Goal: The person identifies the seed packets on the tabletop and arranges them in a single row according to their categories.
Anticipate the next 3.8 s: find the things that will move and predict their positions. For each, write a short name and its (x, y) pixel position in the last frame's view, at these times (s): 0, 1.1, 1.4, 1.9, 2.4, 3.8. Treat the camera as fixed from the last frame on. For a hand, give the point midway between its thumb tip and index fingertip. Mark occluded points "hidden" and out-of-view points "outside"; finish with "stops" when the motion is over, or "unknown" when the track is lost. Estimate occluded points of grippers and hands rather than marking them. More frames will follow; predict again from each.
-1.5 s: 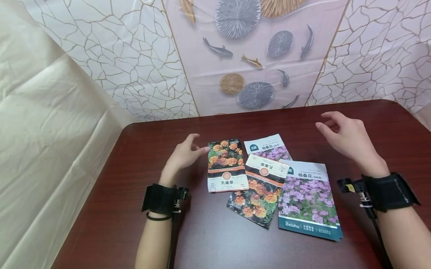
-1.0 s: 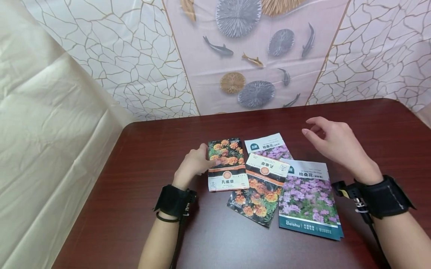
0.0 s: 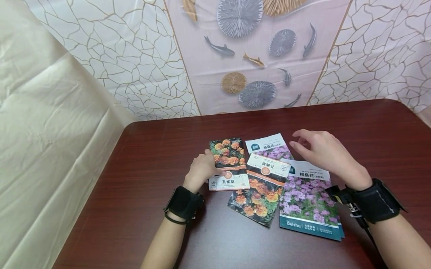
orange marigold seed packet: (228, 163) (223, 156) (220, 151) (198, 141) (171, 141) (155, 159)
left hand: (221, 163) (214, 155) (210, 150) (187, 142) (159, 144) (145, 160)
right hand: (295, 141) (295, 144) (296, 144) (299, 142) (304, 139) (328, 130)

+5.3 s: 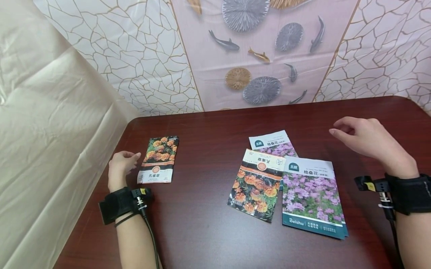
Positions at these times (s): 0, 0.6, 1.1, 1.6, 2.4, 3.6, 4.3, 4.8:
orange marigold seed packet: (257, 185) (257, 185) (257, 185) (257, 185) (257, 185) (258, 182) (260, 182) (261, 198)
left hand: (142, 154) (148, 148) (167, 140) (199, 144) (242, 166) (249, 173) (246, 173) (253, 164)
right hand: (334, 129) (332, 130) (324, 132) (312, 140) (294, 157) (282, 168) (279, 165) (272, 173)

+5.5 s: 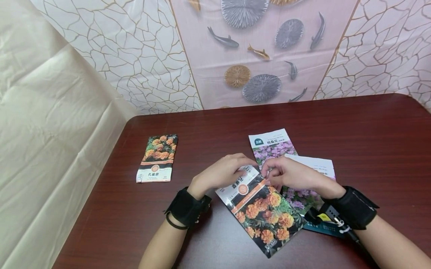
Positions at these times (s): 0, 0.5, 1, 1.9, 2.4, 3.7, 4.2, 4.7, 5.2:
orange marigold seed packet: (259, 209) (258, 210) (254, 195) (210, 143) (194, 140) (197, 154) stops
left hand: (256, 169) (251, 170) (238, 163) (192, 136) (177, 139) (185, 159) (197, 152) (212, 160) (211, 163)
right hand: (266, 180) (266, 176) (278, 156) (287, 145) (288, 147) (286, 151) stops

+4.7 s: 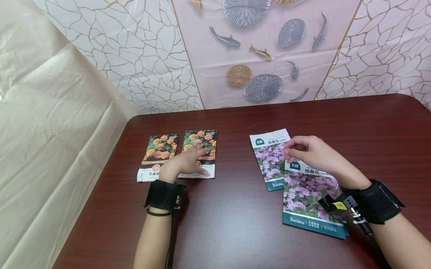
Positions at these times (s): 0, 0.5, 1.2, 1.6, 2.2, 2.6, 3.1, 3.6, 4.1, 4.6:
purple flower seed packet: (312, 194) (312, 194) (312, 194) (312, 194) (312, 194) (312, 194) (313, 194) (316, 193) (324, 189) (326, 188)
purple flower seed packet: hidden hidden hidden hidden hidden (316, 196) (315, 196) (317, 194) (324, 190) (326, 189)
left hand: (213, 160) (212, 163) (217, 155) (230, 155) (257, 167) (273, 185) (275, 197) unknown
right hand: (288, 151) (288, 152) (291, 149) (297, 146) (303, 151) (296, 156) (289, 173) (295, 170) (303, 166) (297, 165)

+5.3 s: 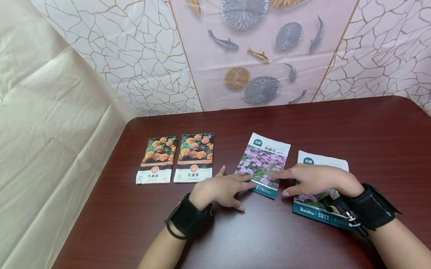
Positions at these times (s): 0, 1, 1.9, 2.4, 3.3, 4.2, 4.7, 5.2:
purple flower seed packet: (263, 164) hidden (240, 156) stops

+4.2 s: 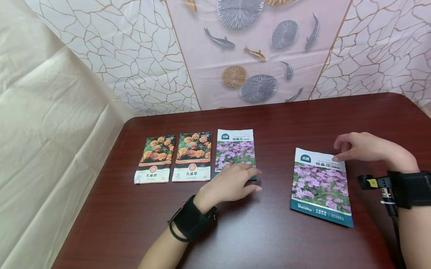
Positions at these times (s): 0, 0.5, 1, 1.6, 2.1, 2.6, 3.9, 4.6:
purple flower seed packet: (321, 185) (321, 185) (320, 183) (320, 182) (321, 179) (321, 176) (289, 158) (273, 141)
left hand: (265, 180) (264, 177) (264, 177) (260, 171) (260, 170) (262, 170) (264, 172) (256, 161)
right hand: (335, 154) (336, 163) (336, 163) (339, 161) (342, 156) (343, 151) (322, 131) (301, 147)

